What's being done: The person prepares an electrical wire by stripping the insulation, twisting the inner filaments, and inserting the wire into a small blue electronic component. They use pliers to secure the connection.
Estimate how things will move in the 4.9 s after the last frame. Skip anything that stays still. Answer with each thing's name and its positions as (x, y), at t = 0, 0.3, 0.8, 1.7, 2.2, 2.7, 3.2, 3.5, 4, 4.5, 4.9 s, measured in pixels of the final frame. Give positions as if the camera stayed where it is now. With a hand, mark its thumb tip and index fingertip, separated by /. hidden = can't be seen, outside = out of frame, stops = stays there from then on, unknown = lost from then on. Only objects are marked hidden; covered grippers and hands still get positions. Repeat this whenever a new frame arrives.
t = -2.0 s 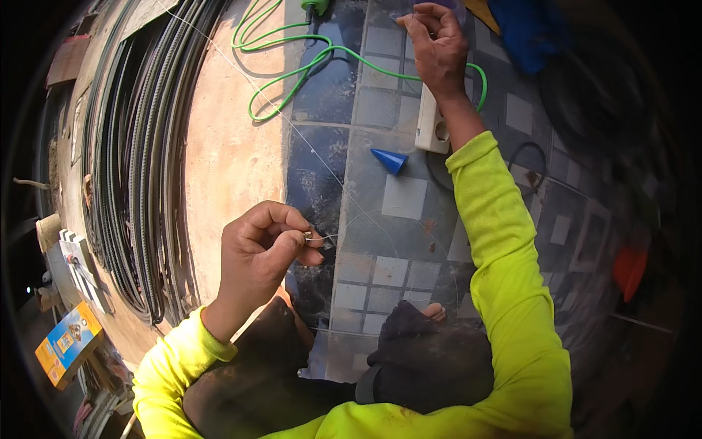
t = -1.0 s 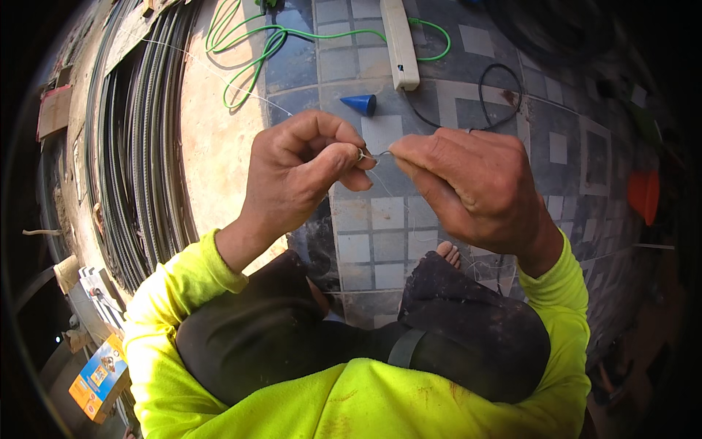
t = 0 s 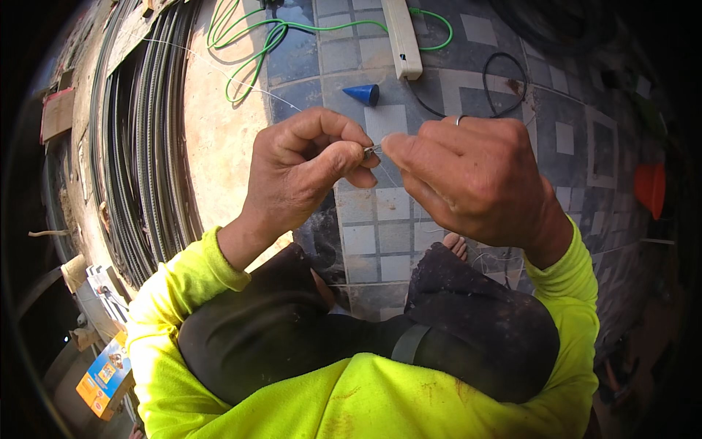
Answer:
small threaded metal cap: (367, 151) (364, 149) (362, 148) (368, 145) (364, 141) (366, 137) (365, 133) (362, 128) (360, 125) (353, 129) (355, 130)
thin white string: (377, 146) (377, 144) (374, 142) (377, 142) (373, 141) (378, 139) (373, 134) (371, 128) (369, 125) (371, 134) (404, 138)
left hand: (356, 143)/(363, 143) (354, 149)/(362, 140) (348, 148)/(362, 139) (357, 146)/(360, 131) (368, 152)/(359, 130) (358, 141)/(358, 123) (349, 127)/(351, 124) (341, 125)/(346, 118) (340, 124)/(345, 116) (338, 125)/(344, 123) (340, 126)/(346, 125)
right hand: (406, 167)/(426, 169) (416, 166)/(400, 142) (410, 164)/(396, 139) (410, 162)/(397, 139) (392, 156)/(393, 144) (398, 150)/(394, 142) (392, 147)/(388, 128) (386, 144)/(388, 125) (382, 139)/(393, 128) (402, 145)/(395, 127) (379, 138)/(379, 111)

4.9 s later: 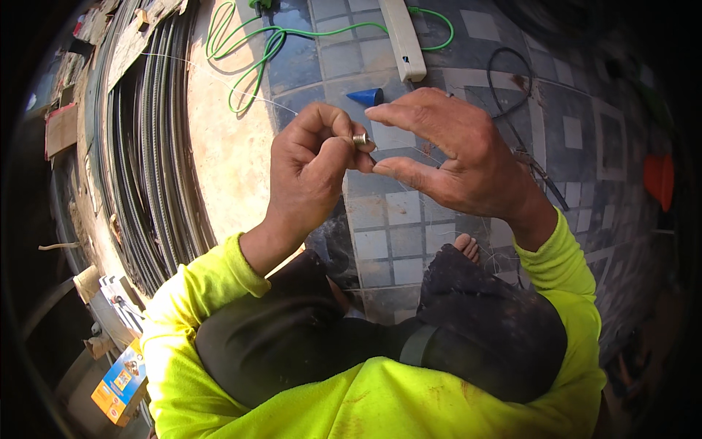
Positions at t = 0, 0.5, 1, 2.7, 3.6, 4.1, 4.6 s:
small threaded metal cap: (361, 142) (407, 123) (374, 114) (394, 122) stops
thin white string: (411, 148) (353, 129) (323, 123) (369, 211) (413, 225) (430, 210) (425, 174)
left hand: (345, 139)/(351, 137) (292, 140)/(295, 141) (262, 135)/(264, 140) (321, 196)/(322, 191) (355, 199)/(351, 198) (411, 202)/(402, 200) (374, 159)/(366, 169)
right hand: (385, 149)/(384, 122) (412, 123)/(406, 130) (373, 118)/(375, 111) (588, 318)/(591, 315) (590, 314)/(592, 311) (454, 221)/(445, 216) (485, 189)/(483, 183)

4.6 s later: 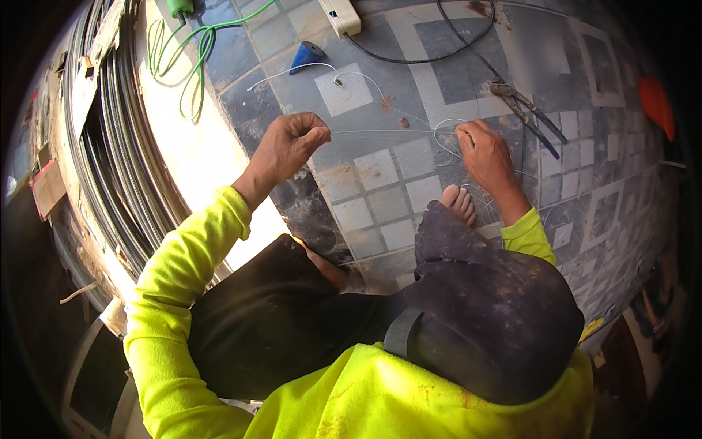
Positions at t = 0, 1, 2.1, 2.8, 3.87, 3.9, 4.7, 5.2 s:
small threaded metal cap: (338, 82) (340, 87) (369, 97) (374, 99) (370, 105) (369, 105) (364, 92) (371, 87)
thin white string: (389, 131) (370, 101) (357, 107) (362, 90) (377, 110) (377, 111) (375, 97) (385, 92)
left hand: (327, 129)/(322, 141) (328, 95)/(331, 82) (365, 100)/(365, 94) (357, 87)/(368, 83) (360, 103)/(366, 103) (358, 103)/(365, 103) (352, 89)/(363, 88) (354, 83)/(367, 80)
right hand: (464, 133)/(461, 127) (385, 110)/(386, 109) (379, 100)/(378, 99) (389, 103)/(385, 100) (374, 117)/(385, 113) (373, 118)/(384, 113) (447, 22)/(440, 9) (413, 113)/(411, 98)

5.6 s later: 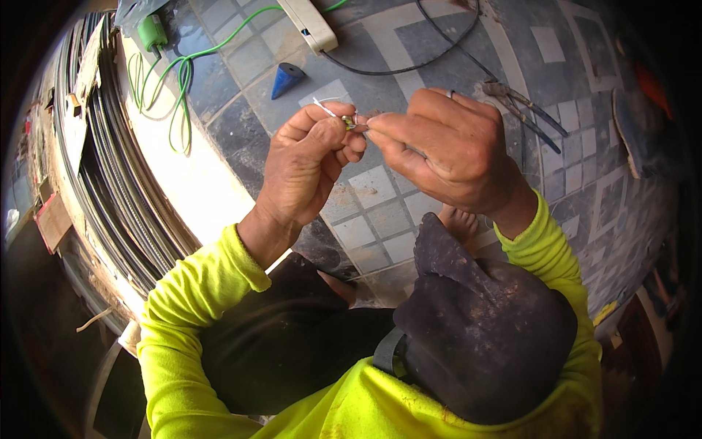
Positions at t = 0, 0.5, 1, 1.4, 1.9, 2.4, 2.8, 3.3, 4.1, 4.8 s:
small threaded metal cap: (349, 123) (356, 127) (357, 132) (359, 139) (360, 135) (356, 128) (357, 127) (355, 139) (357, 133) (357, 144)
thin white string: (361, 125) (365, 129) (364, 133) (365, 122) (367, 124) (381, 120) (392, 117) (391, 148) (393, 137) (390, 157)
left hand: (330, 117)/(345, 111) (336, 122)/(349, 115) (343, 134)/(350, 120) (348, 137)/(353, 128) (353, 138)/(351, 126) (353, 126)/(348, 116) (364, 134)/(350, 115) (365, 146)/(351, 134) (337, 138)/(338, 128) (339, 145)/(341, 140)
right hand: (387, 137)/(397, 135) (386, 142)/(408, 144) (381, 150)/(410, 149) (382, 150)/(399, 148) (389, 137)/(392, 130) (381, 135)/(383, 122) (395, 128)/(388, 124) (387, 149)/(383, 132) (392, 147)/(383, 133) (400, 159)/(389, 138)

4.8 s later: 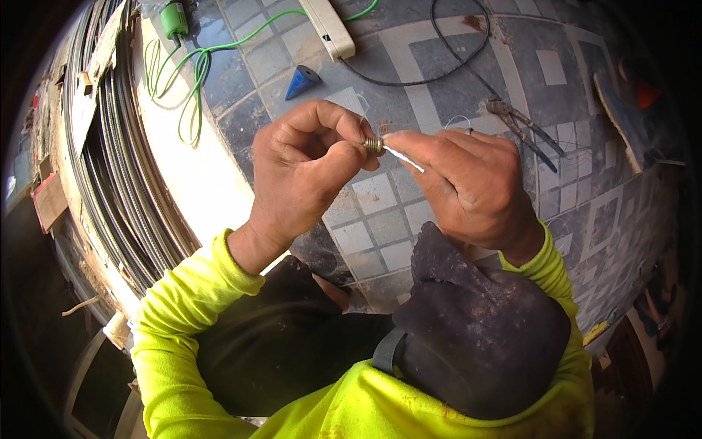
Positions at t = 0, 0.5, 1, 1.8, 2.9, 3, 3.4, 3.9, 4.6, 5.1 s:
small threaded metal cap: (373, 145) (377, 147) (378, 151) (379, 149) (347, 145) (350, 145) (395, 150) (441, 121) (457, 97) (420, 116)
thin white string: (403, 158) (403, 164) (410, 147) (397, 175) (379, 156) (380, 156) (367, 151) (361, 119) (399, 102) (341, 129)
left hand: (355, 145)/(359, 139) (361, 142)/(367, 142) (369, 161)/(373, 145) (360, 149)/(360, 142) (326, 139)/(340, 136) (332, 139)/(344, 138) (336, 143)/(349, 139) (279, 124)/(287, 119) (343, 110)/(354, 131) (207, 175)/(205, 170)
right hand: (411, 161)/(404, 140) (419, 164)/(407, 144) (411, 162)/(411, 154) (402, 161)/(402, 150) (429, 154)/(425, 133) (429, 135)/(428, 104) (394, 162)/(399, 141) (446, 127)/(434, 134) (461, 99)/(455, 107) (417, 118)/(425, 119)

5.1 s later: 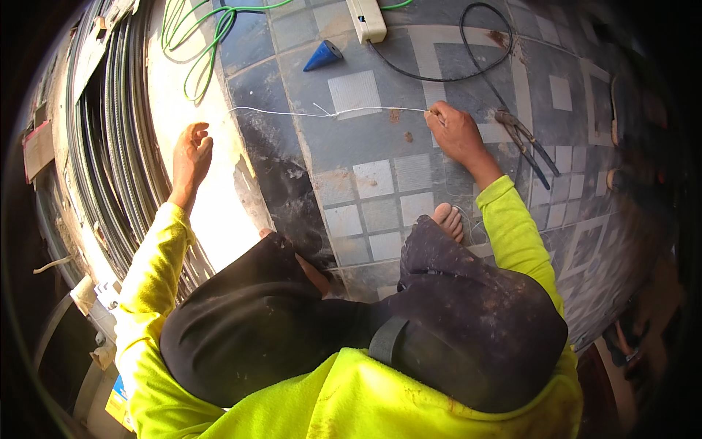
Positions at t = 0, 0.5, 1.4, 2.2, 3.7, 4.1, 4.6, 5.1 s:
small threaded metal cap: (430, 112) (430, 110) (431, 106) (423, 119) hidden hidden (421, 128) (428, 129)
thin white string: (351, 111) (373, 107) (375, 121) (389, 126) (385, 102) (410, 99) (435, 116) (431, 115)
left hand: (205, 134)/(204, 128) (335, 114)/(330, 103) (360, 128)/(357, 131) (326, 134)/(321, 135) (385, 110)/(389, 110) (395, 111)/(403, 119) (410, 115)/(414, 123) (423, 119)/(421, 124)
right hand: (428, 114)/(434, 117) (422, 110)/(422, 100) (389, 117)/(385, 122) (471, 108)/(466, 107) (390, 124)/(393, 121) (420, 119)/(413, 96) (457, 104)/(454, 102) (442, 122)/(443, 121)

